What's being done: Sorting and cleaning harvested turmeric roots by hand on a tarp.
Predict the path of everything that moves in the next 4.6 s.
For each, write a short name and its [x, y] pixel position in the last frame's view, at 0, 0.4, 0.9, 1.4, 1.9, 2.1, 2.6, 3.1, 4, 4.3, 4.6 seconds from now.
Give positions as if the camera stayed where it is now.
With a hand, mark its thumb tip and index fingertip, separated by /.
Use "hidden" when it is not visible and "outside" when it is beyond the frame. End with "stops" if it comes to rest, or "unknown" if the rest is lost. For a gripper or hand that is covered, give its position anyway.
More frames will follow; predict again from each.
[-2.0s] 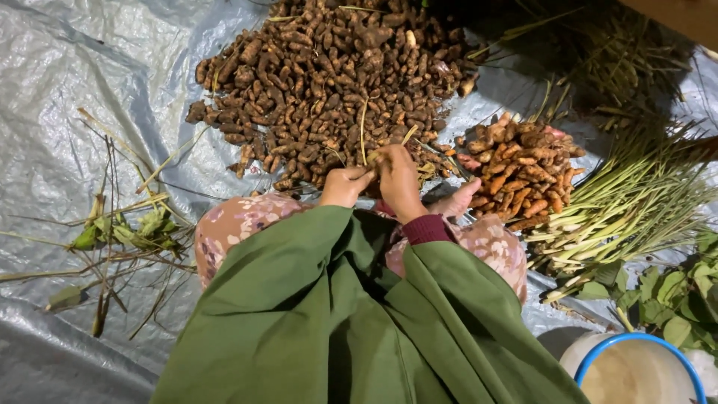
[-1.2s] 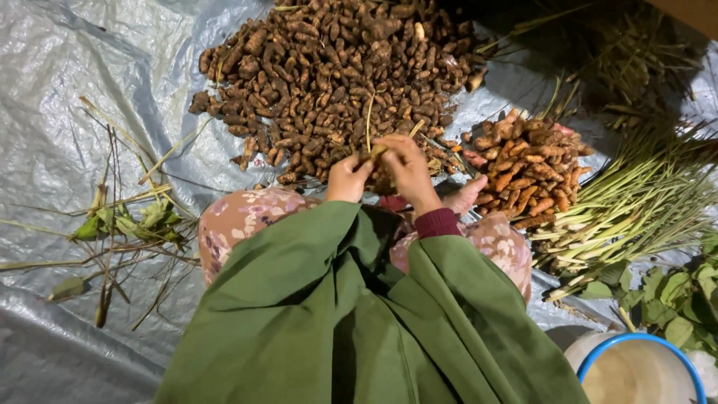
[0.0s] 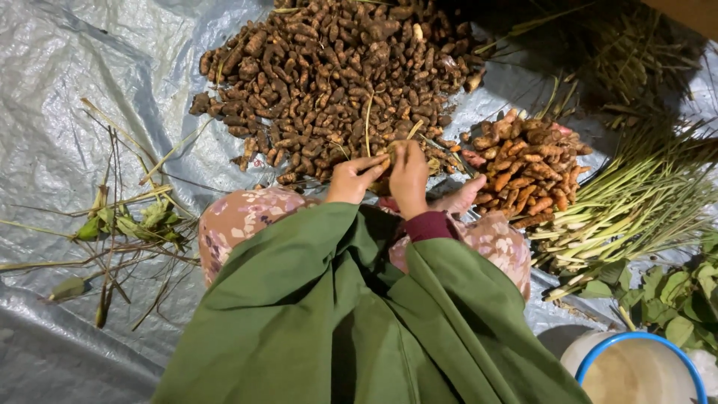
small brown turmeric root: [381, 164] [372, 157] [372, 159] [374, 159] [368, 152] [373, 154] [371, 158] [372, 154] [381, 160] [380, 159] [371, 156]
left hand: [383, 169]/[382, 159] [378, 164]/[377, 158] [376, 164]/[375, 159] [377, 164]/[377, 159] [365, 155]/[370, 144] [374, 160]/[374, 148] [375, 161]/[371, 156] [375, 159]/[375, 152] [382, 163]/[385, 161] [380, 163]/[382, 162] [372, 153]/[369, 152]
right hand: [397, 149]/[393, 149] [385, 153]/[381, 153] [386, 153]/[383, 154] [387, 151]/[383, 154] [400, 144]/[390, 138] [377, 156]/[376, 142] [377, 155]/[373, 141] [396, 144]/[389, 142] [402, 144]/[394, 150] [396, 148]/[390, 151] [380, 155]/[376, 141]

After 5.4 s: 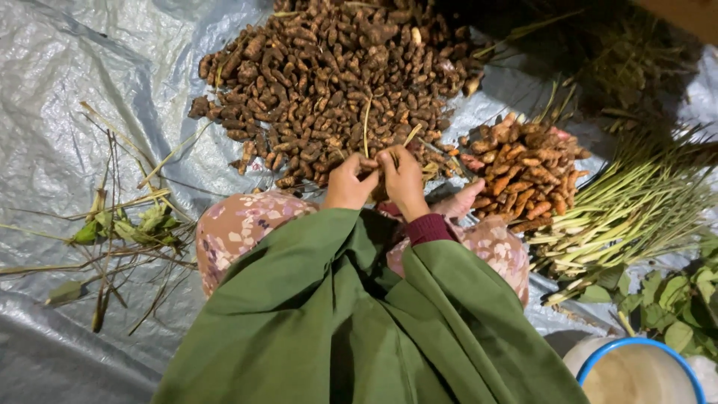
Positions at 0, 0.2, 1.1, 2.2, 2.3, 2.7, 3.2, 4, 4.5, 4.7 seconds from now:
olive-brown wiping rag: [380, 183] [384, 184] [485, 172] [424, 178] [423, 178] [424, 180] [421, 181] [418, 176] [371, 181] [378, 179]
small brown turmeric root: [370, 166] [379, 162] [349, 152] hidden hidden hidden hidden hidden hidden hidden
stubby brown turmeric root: hidden hidden hidden hidden hidden hidden hidden [340, 112] [352, 156] [371, 167]
left hand: [378, 174]/[372, 167] [378, 172]/[374, 168] [356, 157]/[356, 149] [313, 151]/[298, 144] [322, 152]/[307, 138] [310, 126]/[294, 103] [314, 102]/[308, 87] [353, 118]/[349, 115] [343, 153]/[343, 158] [375, 170]/[365, 170]
right hand: [383, 154]/[380, 158] [395, 153]/[384, 149] [545, 163]/[534, 157] [463, 168]/[467, 150] [460, 166]/[466, 149] [456, 168]/[465, 150] [459, 166]/[457, 147] [446, 170]/[458, 157] [368, 181]/[361, 166] [376, 170]/[377, 162]

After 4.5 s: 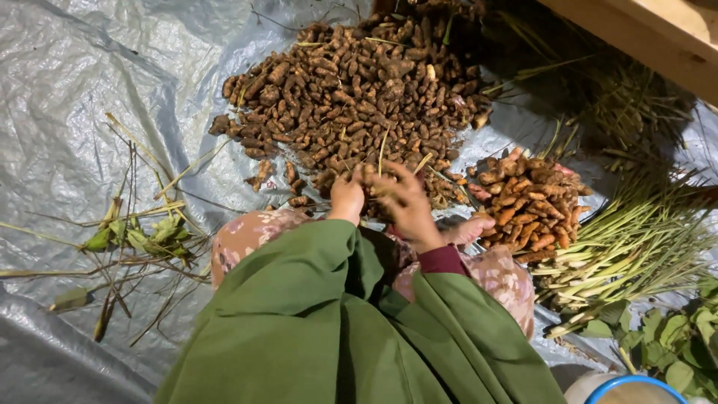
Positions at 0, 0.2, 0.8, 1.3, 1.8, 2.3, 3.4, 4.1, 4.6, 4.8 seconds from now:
olive-brown wiping rag: [385, 196] [390, 195] [435, 197] [462, 188] [389, 194] [406, 188] [409, 193] [395, 197] [401, 196] [391, 200]
stubby brown turmeric root: [366, 173] [384, 184] hidden hidden hidden hidden hidden hidden hidden hidden
orange-brown turmeric root: hidden hidden hidden hidden [375, 190] [389, 184] [400, 186] [386, 184] stops
left hand: [358, 170]/[357, 174] [388, 187]/[378, 186] [368, 166]/[366, 147] [388, 193]/[394, 179] [384, 191]/[374, 183] [392, 195]/[393, 187] [395, 195]/[398, 188] [389, 191]/[388, 187] [387, 186]/[390, 185] [389, 194]/[389, 193]
right hand: [382, 197]/[375, 182] [389, 187]/[390, 179] [456, 197]/[464, 186] [493, 182]/[514, 176] [388, 188]/[383, 172] [422, 171]/[416, 161] [420, 173]/[413, 174] [404, 180]/[396, 170] [416, 175]/[407, 164] [394, 187]/[388, 178]

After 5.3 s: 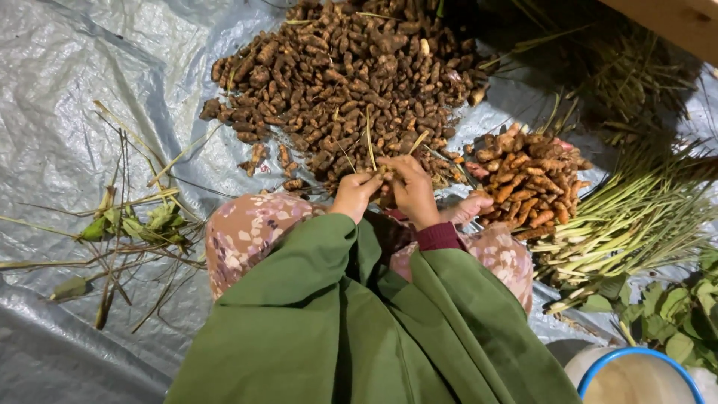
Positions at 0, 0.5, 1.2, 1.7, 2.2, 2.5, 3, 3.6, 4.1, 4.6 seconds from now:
orange-brown turmeric root: [381, 173] [382, 166] [376, 165] [390, 172] [398, 176] [385, 176] [383, 172] [388, 172] [383, 167] [389, 176]
left hand: [382, 177]/[384, 177] [387, 175]/[382, 169] [380, 169]/[376, 159] [394, 186]/[391, 174] [398, 186]/[391, 173] [388, 183]/[385, 173] [388, 181]/[385, 172] [389, 179]/[384, 171] [384, 174]/[383, 163] [390, 184]/[392, 182]
right hand: [387, 171]/[379, 157] [404, 161]/[396, 149] [398, 165]/[395, 145] [408, 160]/[401, 161] [416, 159]/[407, 161] [387, 170]/[385, 160] [391, 170]/[386, 158] [391, 169]/[388, 160] [403, 163]/[393, 149] [400, 164]/[395, 162]

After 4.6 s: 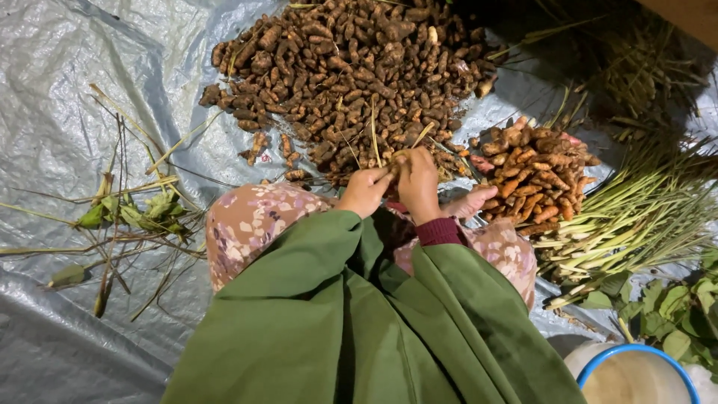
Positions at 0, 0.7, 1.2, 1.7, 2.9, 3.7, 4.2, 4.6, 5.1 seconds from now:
olive-brown wiping rag: [394, 177] [398, 182] [395, 179] [393, 180] [409, 166] [401, 173] [398, 174] [393, 177] [385, 178]
left hand: [392, 178]/[394, 175] [393, 181]/[394, 177] [392, 177]/[391, 179] [386, 172]/[383, 160] [376, 164]/[377, 155] [374, 157]/[378, 157] [382, 154]/[389, 145] [389, 164]/[390, 154] [383, 162]/[388, 154]
right hand: [402, 157]/[397, 155] [410, 154]/[406, 159] [401, 156]/[396, 157] [403, 158]/[396, 151] [449, 138]/[442, 135] [407, 164]/[410, 166] [402, 171]/[404, 160] [399, 166]/[402, 159] [384, 171]/[385, 167]

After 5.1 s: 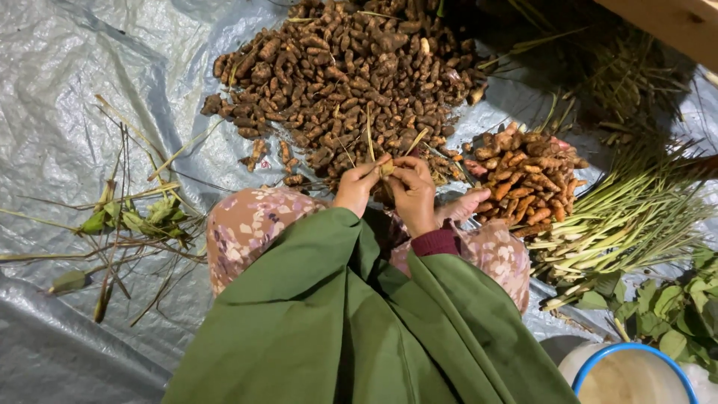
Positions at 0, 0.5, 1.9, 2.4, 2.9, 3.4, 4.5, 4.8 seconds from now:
olive-brown wiping rag: [386, 183] [389, 184] [401, 198] [399, 194] stops
small yellow-orange turmeric root: [385, 168] [390, 169] [402, 180] [397, 177] [397, 180] [396, 176] stops
left hand: [383, 167]/[388, 160] [389, 175]/[386, 167] [401, 188]/[401, 178] [397, 185]/[395, 175] [398, 186]/[397, 175] [394, 183]/[391, 165] [392, 180]/[387, 170] [393, 180]/[390, 177]
right hand: [385, 176]/[385, 172] [401, 165]/[402, 161] [409, 169]/[409, 164] [405, 173]/[405, 171] [405, 171]/[405, 169] [410, 167]/[409, 164] [393, 176]/[397, 172] [400, 172]/[403, 171]

